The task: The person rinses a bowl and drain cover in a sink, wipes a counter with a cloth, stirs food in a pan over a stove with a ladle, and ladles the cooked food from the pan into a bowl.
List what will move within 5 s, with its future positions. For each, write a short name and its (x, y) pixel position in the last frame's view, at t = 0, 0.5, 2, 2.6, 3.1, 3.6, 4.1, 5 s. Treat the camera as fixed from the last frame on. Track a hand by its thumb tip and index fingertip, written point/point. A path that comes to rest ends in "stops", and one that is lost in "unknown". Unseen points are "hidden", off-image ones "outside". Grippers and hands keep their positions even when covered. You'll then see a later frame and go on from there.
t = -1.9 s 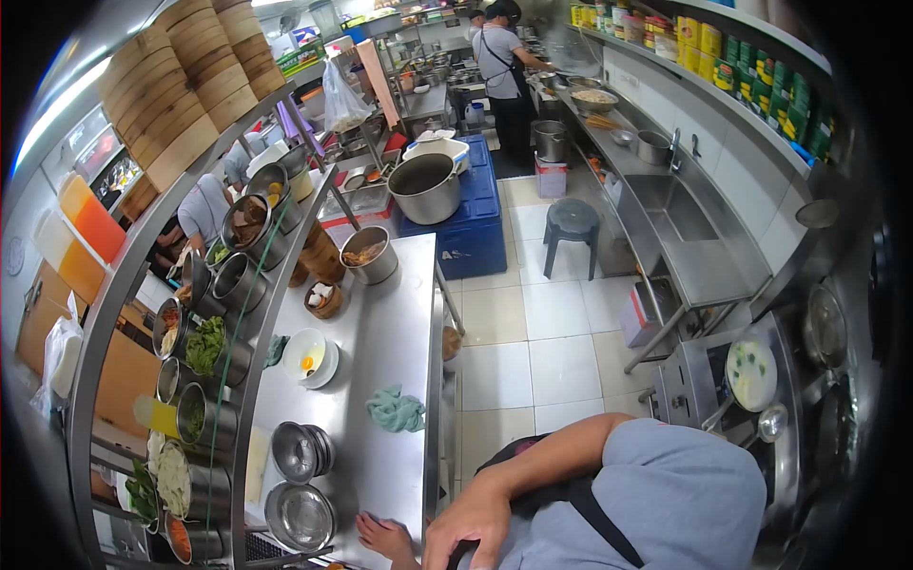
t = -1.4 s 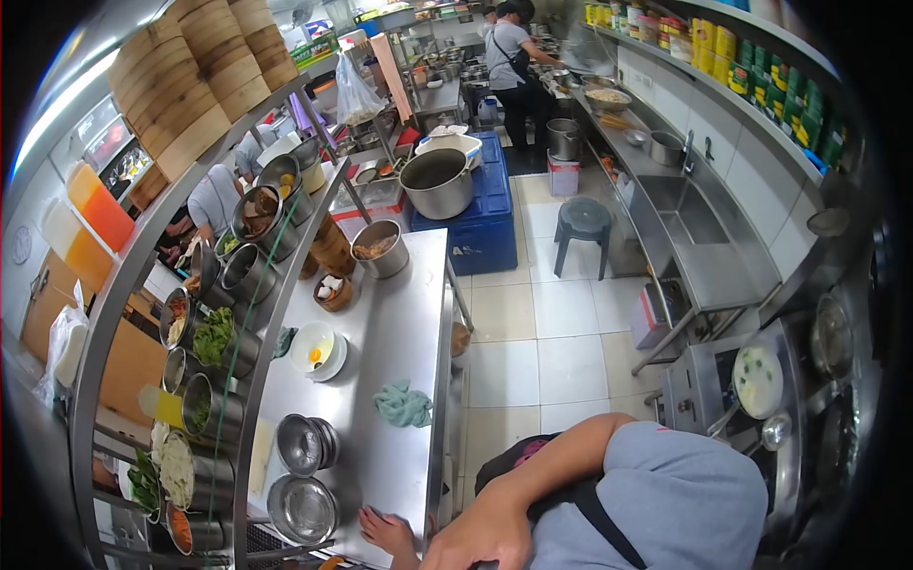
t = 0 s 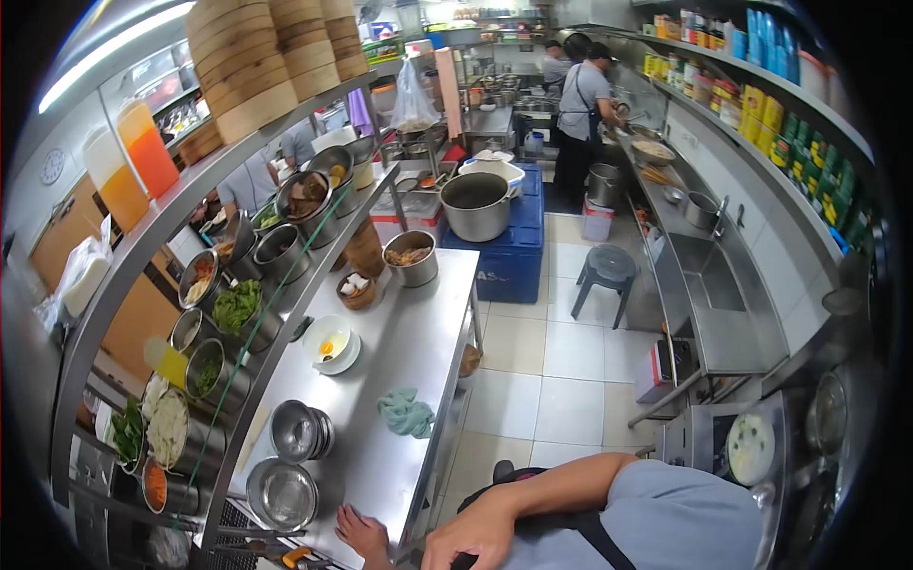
right hand: outside outside outside outside outside outside outside (612, 559)/outside

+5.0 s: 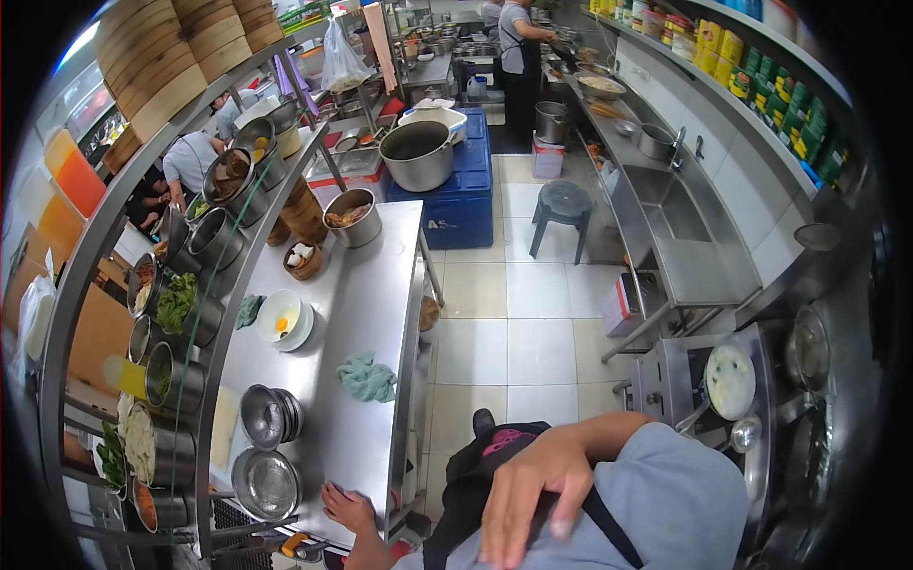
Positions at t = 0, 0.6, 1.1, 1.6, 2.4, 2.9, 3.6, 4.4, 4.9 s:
right hand: (576, 537)/(511, 562) (548, 556)/outside (525, 562)/outside outside outside (460, 569)/outside (494, 546)/(462, 541) outside outside

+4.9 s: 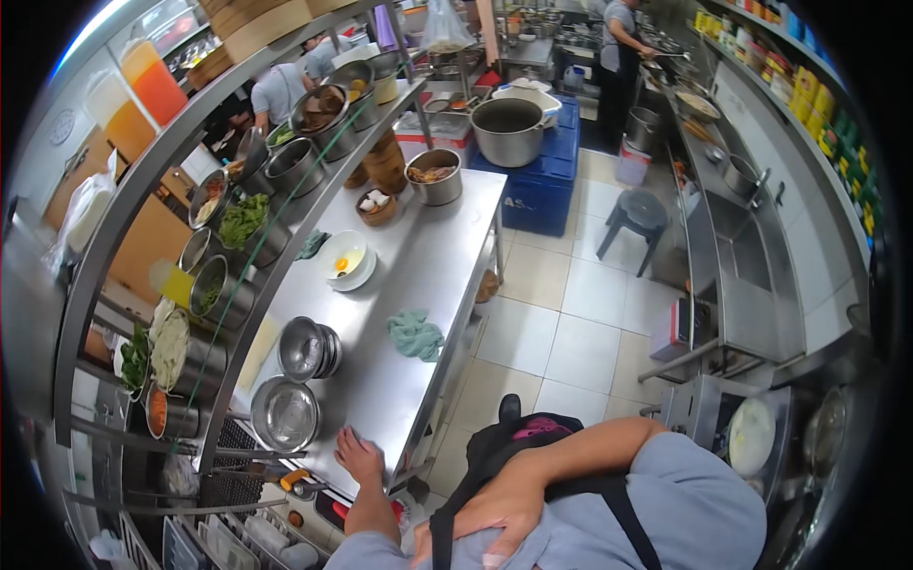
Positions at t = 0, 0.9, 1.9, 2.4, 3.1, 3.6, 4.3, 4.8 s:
right hand: (492, 565)/(428, 562) (524, 551)/(461, 534) (472, 550)/(446, 546) (514, 552)/(477, 557) (517, 564)/(466, 566) (506, 552)/(457, 547) (504, 502)/(462, 494) (552, 494)/(497, 488)

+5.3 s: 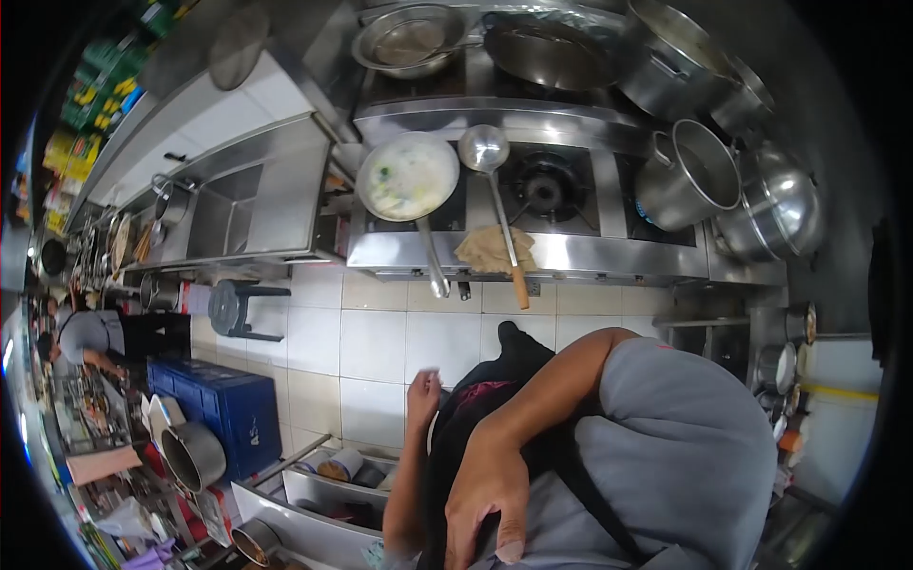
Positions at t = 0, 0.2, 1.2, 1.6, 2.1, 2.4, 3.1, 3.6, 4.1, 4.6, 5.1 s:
steel ladle with wooden handle: (501, 211) (501, 211) (396, 200) (334, 229) (342, 234) (357, 236) (359, 233) (382, 238) (376, 225) (371, 238) (399, 222)
left hand: (437, 377)/(438, 378) (487, 313)/(482, 305) (389, 275)/(389, 266) (303, 280)/(304, 264) (307, 283)/(312, 273) (329, 287)/(332, 280) (346, 281)/(344, 281) (372, 286)/(368, 286) (363, 271)/(362, 273) (357, 285)/(355, 285) (385, 261)/(383, 264)
right hand: (516, 559)/outside (589, 501)/(526, 519) (465, 420)/(377, 393) (322, 438)/(279, 420) (294, 459)/(264, 444) (316, 474)/(284, 458) (438, 458)/(371, 435) (406, 477)/(385, 456) (392, 459)/(350, 441) (427, 461)/(370, 445) (374, 480)/(362, 450)

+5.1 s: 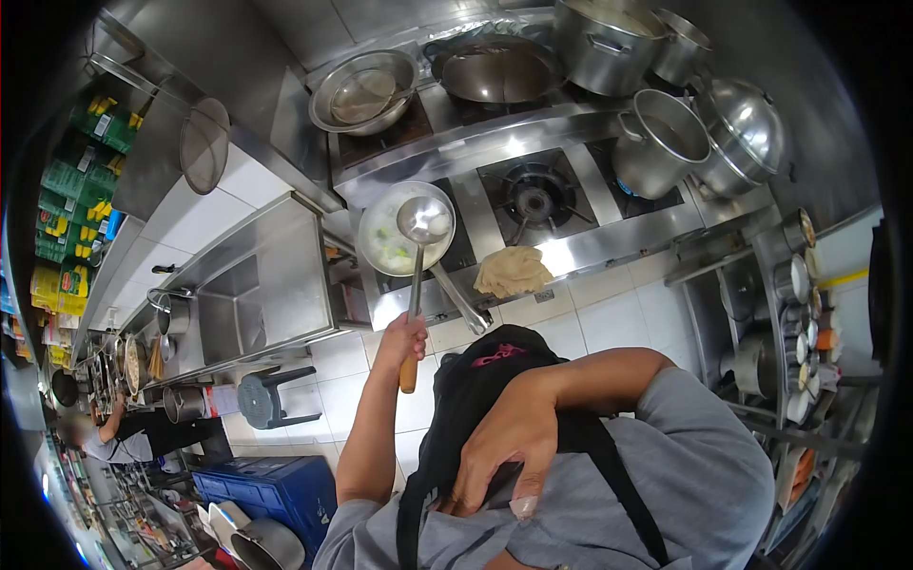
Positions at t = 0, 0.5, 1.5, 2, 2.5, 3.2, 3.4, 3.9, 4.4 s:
steel ladle with wooden handle: (418, 276) (389, 304) (380, 293) (407, 294) (406, 272) (224, 349) (262, 344) (328, 279) (326, 263)
left hand: (422, 319)/(421, 322) (393, 356)/(391, 352) (382, 345)/(381, 344) (415, 346)/(411, 341) (403, 307)/(409, 304) (263, 378)/(243, 372) (293, 379)/(274, 368) (304, 337)/(297, 316) (280, 293)/(282, 275)
right hand: (528, 517)/(495, 499) (576, 519)/(477, 528) (556, 548)/(472, 542) outside outside (490, 552)/(407, 548) (485, 547)/(407, 541) (497, 551)/(414, 541) outside/(423, 565)

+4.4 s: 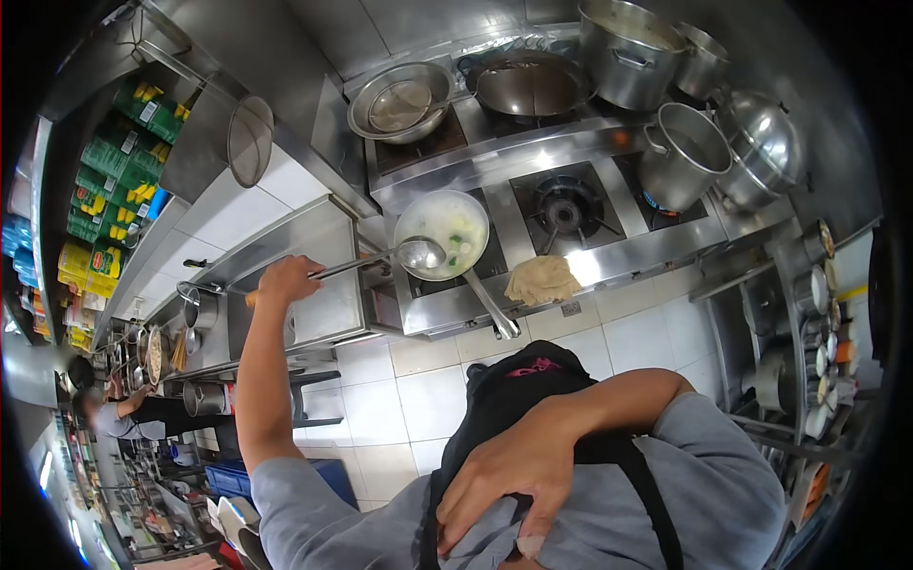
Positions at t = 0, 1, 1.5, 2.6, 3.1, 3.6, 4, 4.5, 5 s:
steel ladle with wooden handle: (364, 261) (427, 271) (400, 264) (401, 270) (441, 290) (425, 280) (419, 270) (434, 285) (411, 279)
left hand: (318, 287)/(320, 270) (412, 309)/(412, 314) (402, 322)/(389, 302) (401, 342)/(391, 317) (440, 330)/(441, 324) (433, 333)/(421, 316) (433, 315)/(418, 299) (439, 326)/(437, 318) (432, 329)/(412, 311)
right hand: (533, 552)/(450, 546) (596, 485)/(530, 484) (551, 502)/(485, 488) (570, 528)/(461, 525) (551, 539)/(455, 530) (553, 399)/(495, 408) (590, 342)/(591, 351) (618, 378)/(616, 383) (624, 329)/(621, 335)

